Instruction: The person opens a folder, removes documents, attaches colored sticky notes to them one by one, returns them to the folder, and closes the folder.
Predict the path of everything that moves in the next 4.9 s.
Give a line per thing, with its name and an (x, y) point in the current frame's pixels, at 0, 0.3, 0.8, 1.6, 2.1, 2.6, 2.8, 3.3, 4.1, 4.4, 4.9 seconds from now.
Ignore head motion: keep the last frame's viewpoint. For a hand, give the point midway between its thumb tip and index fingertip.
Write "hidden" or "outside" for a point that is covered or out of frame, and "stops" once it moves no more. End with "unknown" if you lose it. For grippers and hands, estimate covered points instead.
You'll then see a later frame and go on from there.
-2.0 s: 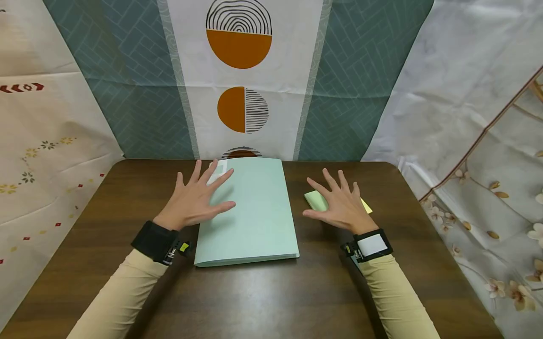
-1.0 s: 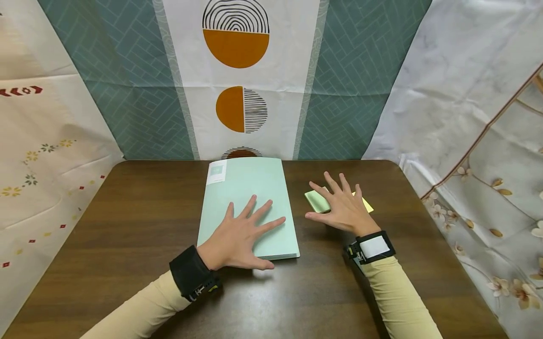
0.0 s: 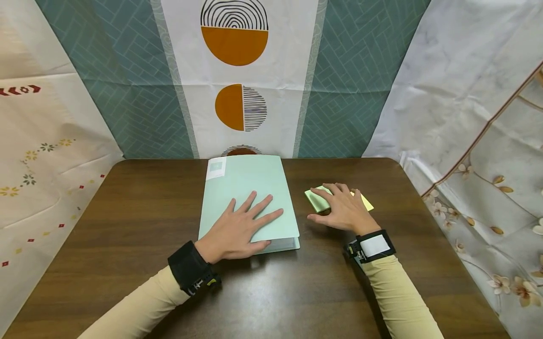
mint green folder: (248, 202) (249, 196) (245, 197) (240, 198) (240, 198) (238, 198) (232, 201) (229, 201) (206, 194) (203, 194) (201, 196)
left hand: (274, 226) (266, 208) (251, 197) (231, 187) (230, 188) (227, 188) (216, 179) (215, 174) (148, 182) (130, 186) (124, 201)
right hand: (308, 203) (307, 204) (303, 204) (283, 208) (272, 219) stops

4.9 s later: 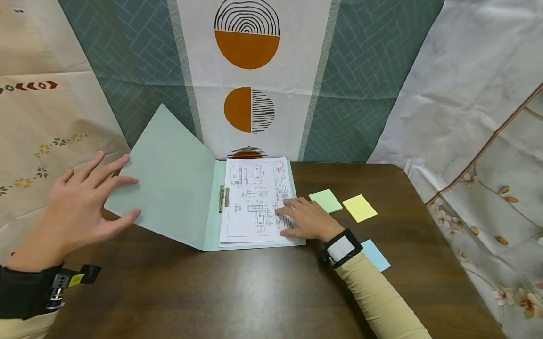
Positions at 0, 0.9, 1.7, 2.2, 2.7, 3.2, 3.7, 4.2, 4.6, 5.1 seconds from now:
left hand: (136, 196) (130, 216) (140, 230) (146, 234) (175, 230) (204, 224) (217, 225) (212, 226) stops

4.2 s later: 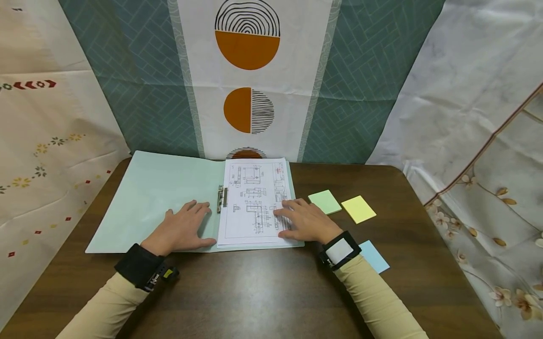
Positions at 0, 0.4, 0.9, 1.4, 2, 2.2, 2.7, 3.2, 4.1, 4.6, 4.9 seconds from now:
mint green folder: (207, 202) (206, 202) (207, 203) (207, 206) (209, 210) (215, 211) (237, 214) (240, 215) stops
stack of printed technical drawings: (256, 202) (256, 202) (256, 202) (256, 205) (259, 209) (265, 210) (284, 213) (287, 214) stops
green sticky note pad: (325, 202) (325, 202) (325, 202) (325, 202) (325, 202) (325, 202) (337, 207) (339, 208) stops
left hand: (211, 226) (210, 228) (210, 229) (210, 233) (211, 239) (217, 239) (234, 240) (237, 242) (250, 255) stops
right hand: (274, 224) (273, 225) (274, 225) (275, 228) (277, 234) (284, 235) (305, 238) (309, 239) (312, 241) (311, 240) (309, 236)

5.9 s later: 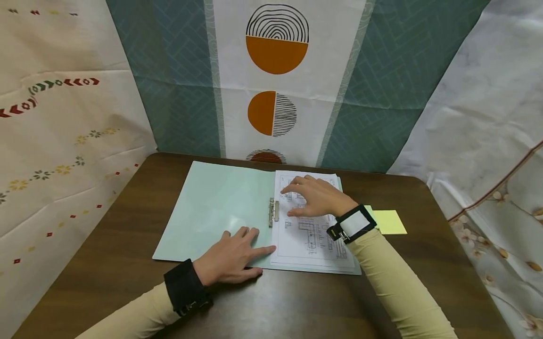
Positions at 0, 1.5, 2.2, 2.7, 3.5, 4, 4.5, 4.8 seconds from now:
right hand: (284, 205) (265, 221) (266, 222) (266, 224) (266, 228) stops

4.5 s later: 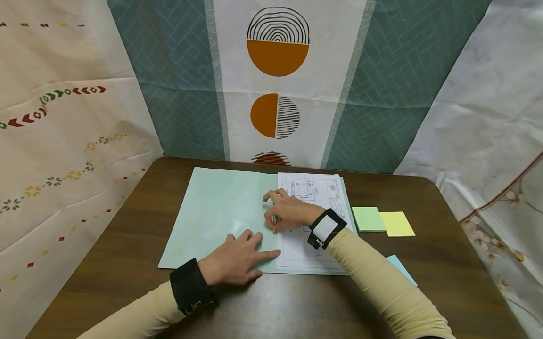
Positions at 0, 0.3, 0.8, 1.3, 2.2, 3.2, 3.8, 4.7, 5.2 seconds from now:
right hand: (271, 231) (272, 231) (271, 231) (271, 220) (272, 199) (275, 199) (271, 190) stops

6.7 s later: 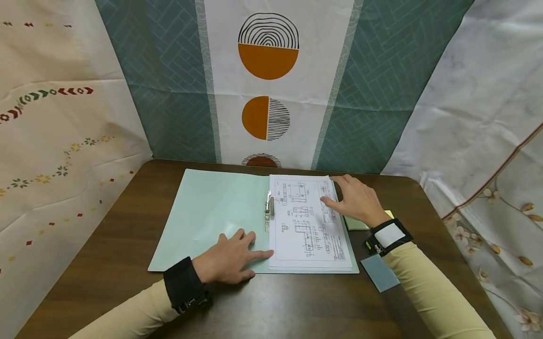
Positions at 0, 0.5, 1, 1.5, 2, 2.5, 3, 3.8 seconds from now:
stack of printed technical drawings: (305, 221) (305, 221) (306, 221) (306, 221) (305, 218) (306, 219) (310, 216) (318, 209)
right hand: (325, 189) (329, 187) (327, 195) (325, 196) (322, 206) (326, 207) (331, 204) (341, 198)

